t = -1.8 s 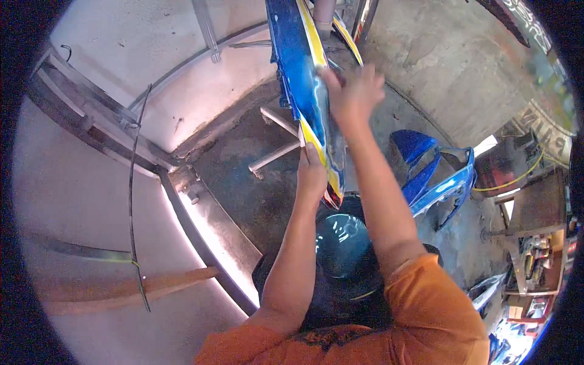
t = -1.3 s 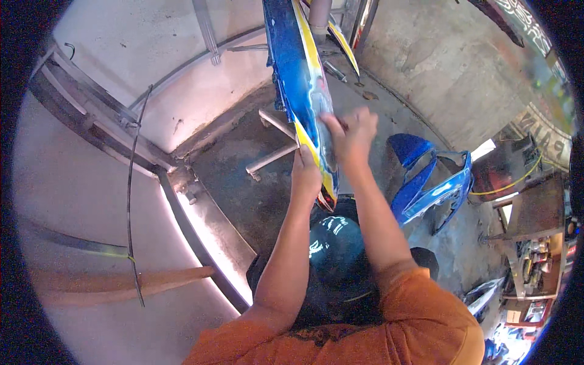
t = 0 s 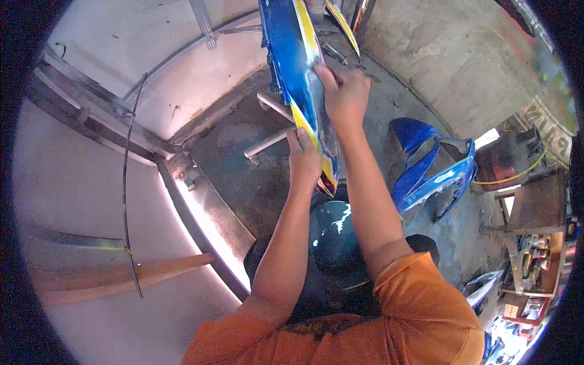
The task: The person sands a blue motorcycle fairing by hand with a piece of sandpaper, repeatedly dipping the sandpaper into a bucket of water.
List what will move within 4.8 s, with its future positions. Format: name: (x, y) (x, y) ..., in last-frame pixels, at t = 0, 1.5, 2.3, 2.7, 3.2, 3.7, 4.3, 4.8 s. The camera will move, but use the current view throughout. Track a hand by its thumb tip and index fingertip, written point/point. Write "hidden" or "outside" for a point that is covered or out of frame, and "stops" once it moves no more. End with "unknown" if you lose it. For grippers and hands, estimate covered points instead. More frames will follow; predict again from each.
blue and yellow motorcycle fairing: (297, 68) (298, 82) (295, 78) stops
folded red-backed sandpaper: (335, 78) (333, 77) (337, 146) (336, 105) (334, 90) (334, 79) (334, 88) (336, 90)
right hand: (320, 72)/(333, 78) (321, 74)/(334, 84) (321, 136)/(329, 144) (324, 102)/(332, 110) (318, 85)/(330, 96) (314, 70)/(330, 84) (321, 84)/(330, 92) (320, 88)/(330, 97)

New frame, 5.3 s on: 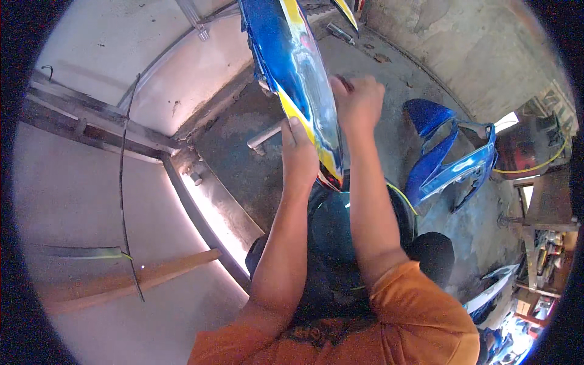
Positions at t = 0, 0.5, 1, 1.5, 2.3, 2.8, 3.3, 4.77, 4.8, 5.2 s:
folded red-backed sandpaper: (345, 85) (342, 133) (337, 136) (338, 125) (334, 65) (328, 62) (332, 55) (325, 59) (327, 65) (327, 57)
right hand: (333, 80)/(346, 87) (328, 129)/(333, 138) (321, 130)/(330, 134) (320, 118)/(331, 121) (312, 58)/(324, 70) (308, 59)/(324, 70) (313, 55)/(328, 66) (312, 69)/(326, 78) (312, 68)/(326, 78) (312, 63)/(329, 72)

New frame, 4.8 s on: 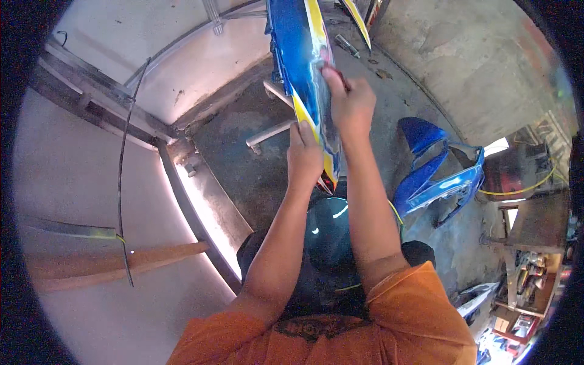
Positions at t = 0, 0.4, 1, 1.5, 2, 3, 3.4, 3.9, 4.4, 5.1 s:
blue and yellow motorcycle fairing: (304, 62) (303, 62) (301, 64) (304, 63) (306, 67) (305, 73) (303, 67) (306, 65) (304, 62) (322, 82)
folded red-backed sandpaper: (340, 78) (342, 69) (342, 121) (339, 132) (338, 129) (338, 141) (337, 49) (335, 42) (341, 181) (414, 236)
left hand: (304, 122)/(303, 123) (307, 123)/(301, 121) (302, 122)/(299, 121) (305, 123)/(301, 123) (301, 121)/(299, 119) (298, 123)/(301, 125) (302, 120)/(302, 121) (304, 120)/(303, 121) (294, 119)/(301, 123) (328, 175)/(293, 153)
right hand: (327, 77)/(337, 89) (328, 74)/(341, 83) (329, 117)/(339, 125) (327, 119)/(337, 123) (328, 117)/(333, 121) (322, 134)/(337, 141) (322, 50)/(338, 57) (319, 42)/(340, 51) (332, 180)/(340, 186) (420, 229)/(402, 267)

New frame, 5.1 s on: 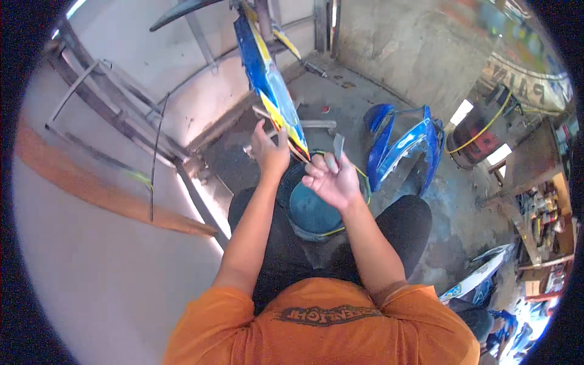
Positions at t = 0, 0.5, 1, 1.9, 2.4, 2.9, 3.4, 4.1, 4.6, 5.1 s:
blue and yellow motorcycle fairing: (268, 80) (274, 96) (277, 99) (282, 108) stops
folded red-backed sandpaper: (339, 146) (320, 179) (316, 196) (323, 192) (315, 201) (316, 197) (318, 203) stops
left hand: (283, 130)/(262, 122) (290, 129)/(283, 125) (282, 123)/(273, 120) (275, 119)/(261, 124) (270, 121)/(260, 126) (278, 118)/(269, 122) (277, 119)/(270, 122) (276, 119)/(276, 121) (278, 121)/(266, 125) (280, 121)/(267, 125)
right hand: (344, 143)/(339, 172) (326, 170)/(316, 181) (318, 199)/(321, 199) (324, 198)/(325, 189) (313, 199)/(318, 201) (314, 193)/(314, 199) (314, 200)/(320, 200) stops

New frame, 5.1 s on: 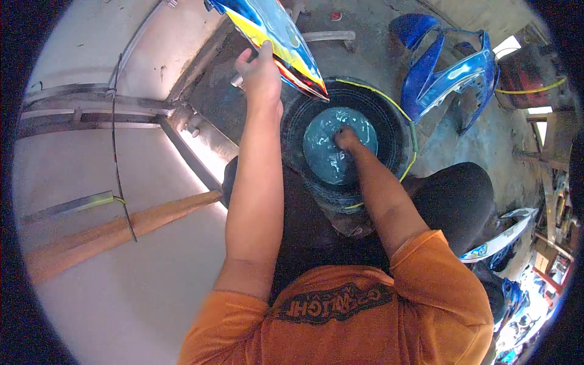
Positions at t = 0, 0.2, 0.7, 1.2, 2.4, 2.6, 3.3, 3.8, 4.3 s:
blue and yellow motorcycle fairing: (270, 26) (268, 29) (275, 24) (269, 30) (258, 40) (287, 9) (256, 27) outside outside
light blue sandpaper sheet: hidden hidden hidden hidden hidden hidden hidden (362, 110) (367, 65)
left hand: (269, 43)/(250, 51) (267, 46)/(248, 54) (275, 41)/(253, 48) (268, 43)/(254, 53) (258, 50)/(245, 57) (280, 24)/(266, 32) (254, 42)/(239, 53) (268, 38)/(252, 45) (314, 71)/(308, 66)
right hand: (329, 136)/(335, 133) (330, 130)/(335, 128) (335, 128)/(340, 127) (330, 127)/(338, 124) (336, 163)/(339, 160) (363, 157)/(363, 153) (341, 147)/(342, 135) (362, 105)/(355, 104) (358, 74)/(350, 65)

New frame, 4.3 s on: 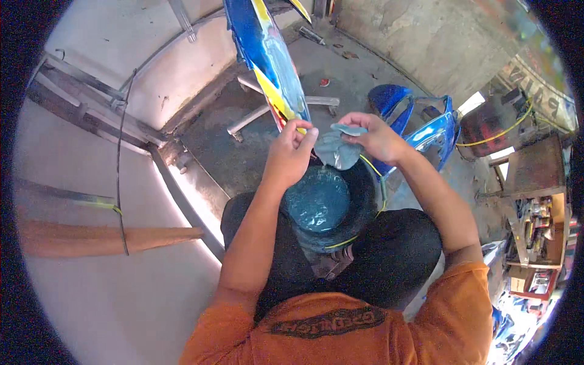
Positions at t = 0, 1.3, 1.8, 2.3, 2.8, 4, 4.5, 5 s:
round grey sanding disc: (336, 152) (325, 139) (332, 180) hidden hidden hidden hidden hidden
light blue sandpaper sheet: (350, 130) (354, 115) (355, 118) (342, 124) (315, 130) (331, 126) (328, 113) (328, 115)
left hand: (312, 132)/(306, 127) (311, 133)/(309, 124) (328, 128)/(323, 127) (329, 127)/(322, 126) (302, 116)/(305, 118) (332, 91)/(323, 99) (306, 93)/(307, 100) (306, 100)/(307, 105)
right hand: (343, 137)/(337, 130) (356, 110)/(350, 107) (355, 119)/(353, 103) (354, 125)/(346, 117) (349, 123)/(342, 106) (347, 129)/(339, 101) (349, 106)/(341, 100) (346, 116)/(343, 85)

